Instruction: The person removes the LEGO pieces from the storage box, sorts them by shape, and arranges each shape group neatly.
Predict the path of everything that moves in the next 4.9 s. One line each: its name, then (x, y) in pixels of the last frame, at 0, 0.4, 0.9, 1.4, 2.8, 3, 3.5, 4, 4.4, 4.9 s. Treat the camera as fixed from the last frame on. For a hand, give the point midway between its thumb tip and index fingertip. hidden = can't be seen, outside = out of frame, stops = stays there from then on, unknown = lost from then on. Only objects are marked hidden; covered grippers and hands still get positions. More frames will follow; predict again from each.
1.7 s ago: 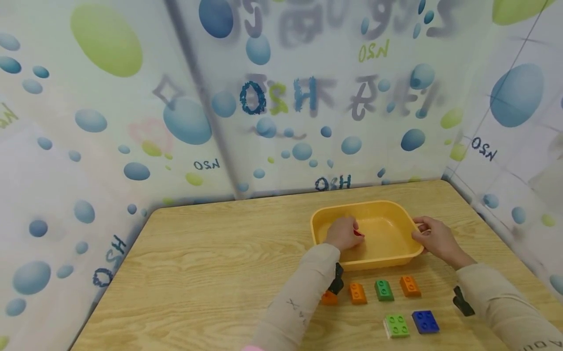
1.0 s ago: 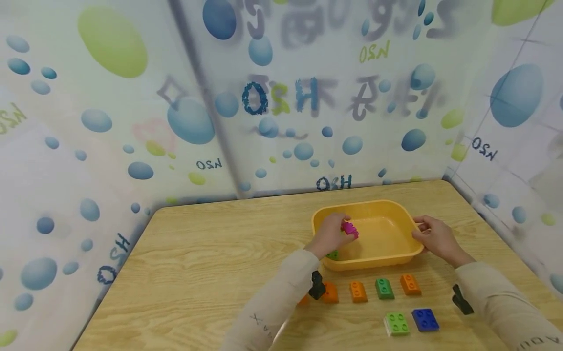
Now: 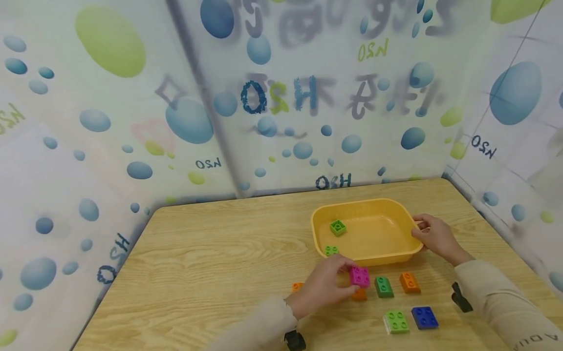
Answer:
magenta square LEGO brick: (360, 277) (363, 304) (367, 322) stops
left hand: (355, 278) (358, 305) (363, 324) (361, 329) (365, 326) (365, 319) (348, 263) (339, 244) (337, 250) (339, 251)

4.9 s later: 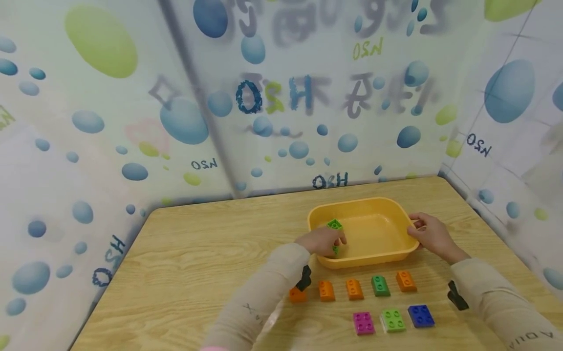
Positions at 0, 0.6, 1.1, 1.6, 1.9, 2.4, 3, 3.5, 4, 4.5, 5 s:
lime green square LEGO brick: (335, 251) (344, 251) (344, 239) (332, 250) (328, 275) (331, 313) (334, 327) stops
left hand: (336, 250) (344, 250) (344, 240) (334, 252) (330, 277) (334, 317) (336, 331) (336, 331) (336, 325) (331, 278) (337, 239)

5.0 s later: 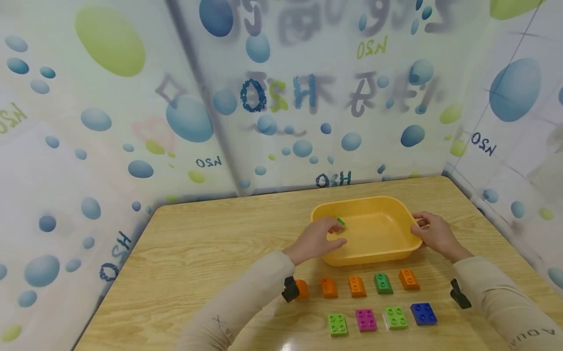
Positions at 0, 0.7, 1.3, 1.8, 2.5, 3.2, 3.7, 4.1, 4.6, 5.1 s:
lime green square LEGO brick: (340, 223) (340, 226) (341, 225) (343, 231) (341, 228) (318, 238) (300, 278) (301, 303) (307, 319) (303, 322)
left hand: (340, 237) (341, 227) (341, 226) (342, 232) (342, 229) (318, 240) (300, 279) (300, 305) (303, 322) (301, 325)

